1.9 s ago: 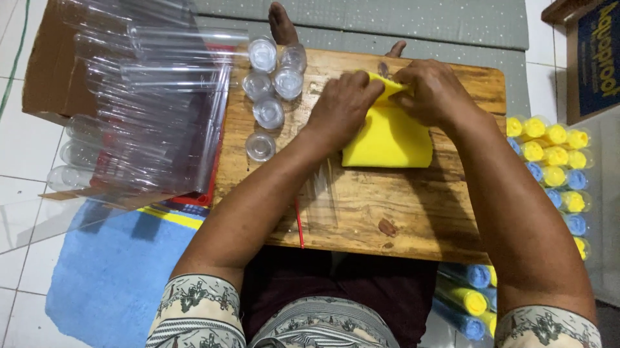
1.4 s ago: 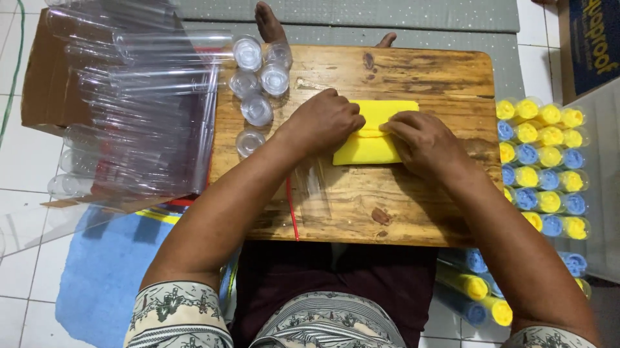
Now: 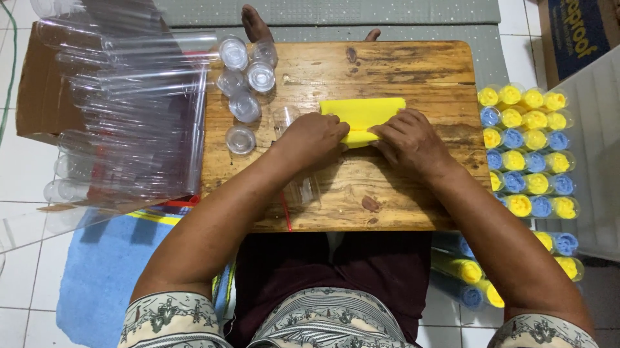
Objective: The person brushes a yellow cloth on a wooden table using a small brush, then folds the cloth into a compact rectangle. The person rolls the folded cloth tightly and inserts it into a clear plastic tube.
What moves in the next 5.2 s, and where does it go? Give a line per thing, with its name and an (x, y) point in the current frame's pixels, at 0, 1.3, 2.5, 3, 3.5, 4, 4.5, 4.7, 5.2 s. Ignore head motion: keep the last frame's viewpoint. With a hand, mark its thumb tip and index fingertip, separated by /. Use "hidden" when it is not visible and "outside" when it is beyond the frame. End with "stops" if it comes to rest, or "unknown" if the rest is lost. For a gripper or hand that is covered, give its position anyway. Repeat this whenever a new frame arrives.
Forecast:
yellow cloth: (361, 121) (365, 115) (350, 109) (353, 106) (353, 115) (369, 189) (347, 250) (362, 212) (371, 183)
left hand: (344, 149)/(338, 137) (345, 135)/(337, 126) (339, 117)/(337, 103) (347, 96)/(339, 95) (341, 114)/(336, 103) (359, 165)/(362, 155) (334, 206)/(340, 183) (321, 177)/(309, 154) (320, 189)/(298, 141)
right hand: (374, 142)/(375, 131) (384, 116)/(385, 112) (359, 113)/(358, 99) (362, 99)/(367, 100) (359, 117)/(366, 105) (377, 195)/(381, 177) (329, 239)/(331, 218) (360, 196)/(351, 187) (381, 165)/(365, 156)

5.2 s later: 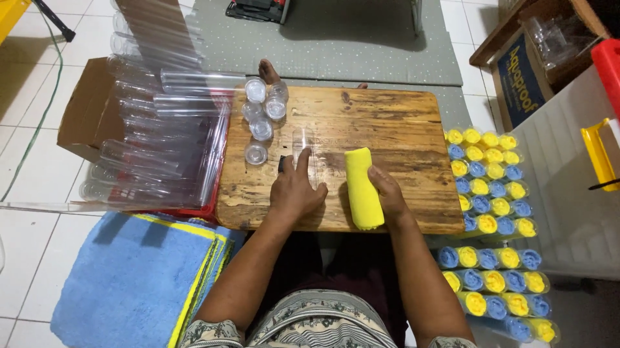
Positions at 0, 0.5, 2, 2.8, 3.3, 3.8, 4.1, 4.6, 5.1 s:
clear plastic tube: (304, 162) (319, 125) (333, 114) (338, 111) (338, 111) (342, 108) (353, 109) (343, 109) (357, 109)
left hand: (323, 187)/(306, 149) (324, 137)/(300, 120) (348, 134)/(320, 115) (360, 163)/(322, 124) (357, 160)/(320, 126) (352, 152)/(325, 123) (362, 156)/(336, 122) (353, 139)/(345, 124) (363, 136)/(355, 124)
right hand: (371, 173)/(358, 167) (373, 171)/(359, 166) (358, 176)/(367, 151) (361, 179)/(372, 155) (361, 177)/(372, 156) (358, 177)/(371, 154) (359, 174)/(372, 154) (359, 172)/(363, 165) (366, 164)/(362, 163)

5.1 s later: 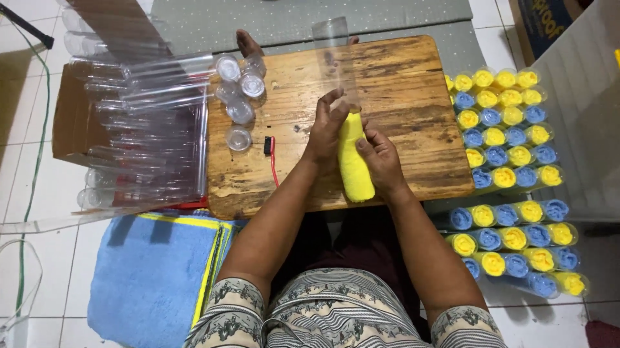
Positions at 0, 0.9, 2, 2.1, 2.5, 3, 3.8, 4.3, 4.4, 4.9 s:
yellow cloth: (355, 158) (346, 151) (342, 154) (338, 152) (332, 157) (332, 158) (328, 161) (322, 163) (321, 166) (324, 160)
clear plastic tube: (337, 72) (324, 77) (325, 89) (319, 87) (322, 89) (317, 96) (308, 103) (302, 103) (304, 105) (307, 115)
left hand: (346, 104)/(338, 91) (338, 107)/(323, 87) (334, 92)/(316, 79) (330, 90)/(310, 79) (336, 94)/(322, 81) (331, 97)/(316, 83) (306, 84)/(300, 66) (292, 80)/(293, 62) (297, 83)/(298, 66) (304, 89)/(294, 72)
right hand: (354, 135)/(351, 134) (357, 139)/(346, 129) (324, 161)/(329, 139) (319, 168)/(345, 115) (318, 173)/(323, 138) (315, 169)/(320, 140) (311, 173)/(319, 141) (314, 177)/(311, 149) (313, 184)/(311, 165) (311, 174)/(319, 134)

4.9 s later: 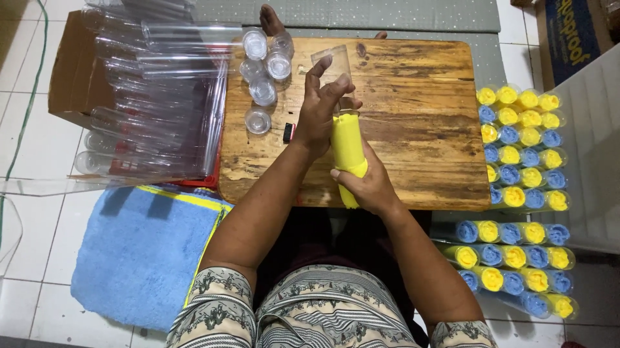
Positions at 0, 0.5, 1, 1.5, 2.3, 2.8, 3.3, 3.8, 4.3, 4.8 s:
yellow cloth: (349, 158) (345, 163) (348, 162) (343, 157) (349, 156) (349, 151) (353, 152) (351, 142) (349, 137) (355, 137)
clear plastic tube: (340, 108) (341, 106) (342, 115) (337, 110) (346, 112) (351, 102) (359, 105) (350, 102) (347, 93) (352, 102)
left hand: (345, 81)/(332, 61) (336, 60)/(336, 34) (338, 63)/(338, 56) (334, 52)/(328, 45) (347, 58)/(337, 53) (352, 44)/(347, 37) (368, 51)/(357, 44) (351, 42)/(338, 36) (347, 32)/(335, 24) (350, 47)/(340, 42)
right hand: (334, 171)/(346, 129) (333, 191)/(329, 168) (337, 182)/(340, 165) (321, 183)/(358, 125) (332, 176)/(340, 153) (340, 179)/(337, 157) (338, 176)/(343, 163) (336, 172)/(357, 134) (335, 170)/(342, 137) (342, 165)/(363, 121)

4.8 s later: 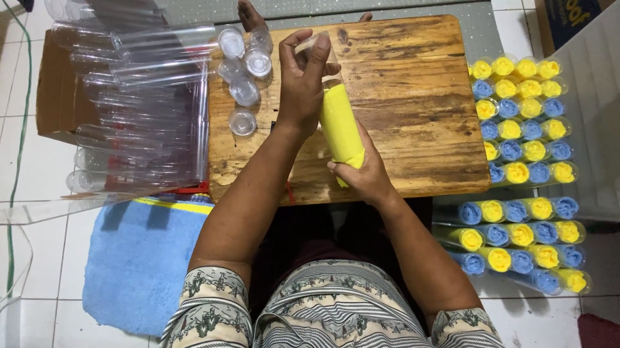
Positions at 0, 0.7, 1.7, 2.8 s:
left hand: (322, 42)/(313, 36) (327, 32)/(318, 23) (304, 36)/(294, 32) (325, 46)/(314, 38)
right hand: (331, 163)/(349, 114) (328, 179)/(335, 151) (325, 170)/(365, 109) (325, 167)/(353, 117)

